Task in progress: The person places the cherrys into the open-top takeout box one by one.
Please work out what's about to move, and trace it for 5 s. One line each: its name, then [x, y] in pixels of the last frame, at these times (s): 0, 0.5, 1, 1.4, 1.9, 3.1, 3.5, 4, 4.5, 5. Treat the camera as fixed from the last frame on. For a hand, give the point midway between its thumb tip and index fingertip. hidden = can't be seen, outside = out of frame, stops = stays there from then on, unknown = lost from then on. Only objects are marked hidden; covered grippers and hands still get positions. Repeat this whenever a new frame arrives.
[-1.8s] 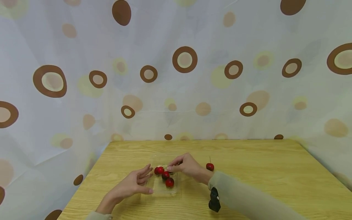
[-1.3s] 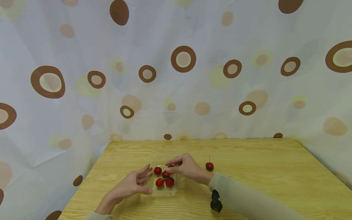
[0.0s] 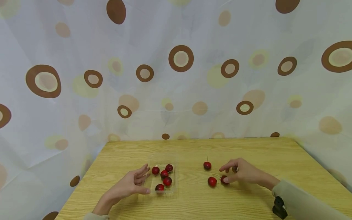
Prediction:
red cherry: [224, 180] [225, 174] [221, 170] [221, 169] [221, 170] [220, 167] [220, 167] [220, 167] [220, 167] [204, 161]
right hand: [223, 172] [225, 172] [223, 166] [222, 165] [223, 165] [230, 162] [231, 163] [230, 165] [230, 165] [216, 159]

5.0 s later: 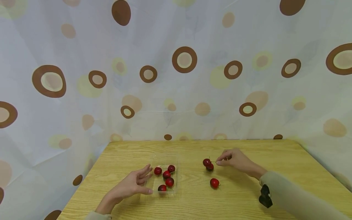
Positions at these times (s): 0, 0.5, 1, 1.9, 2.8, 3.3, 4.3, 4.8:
red cherry: [207, 163] [179, 164] [163, 170] [160, 181] stops
right hand: [218, 161] [193, 161] [176, 167] [183, 159] [225, 175] [224, 182] [222, 180] [219, 172]

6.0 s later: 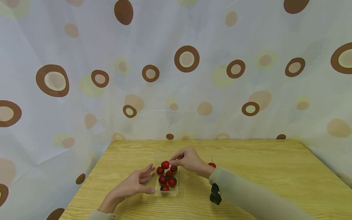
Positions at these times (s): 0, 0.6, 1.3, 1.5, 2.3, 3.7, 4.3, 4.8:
red cherry: [165, 164] [159, 167] [161, 174] stops
right hand: [174, 160] [168, 162] [197, 148] [206, 149] [214, 154] [217, 162] [221, 166] [223, 165]

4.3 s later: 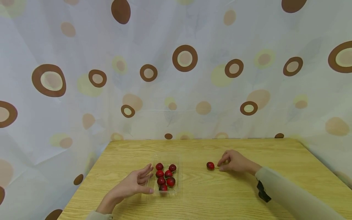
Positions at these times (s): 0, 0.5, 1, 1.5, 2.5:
red cherry: [210, 166] [210, 165] [209, 165] [208, 164] [185, 164]
right hand: [220, 165] [221, 165] [221, 164] [220, 163] [200, 163]

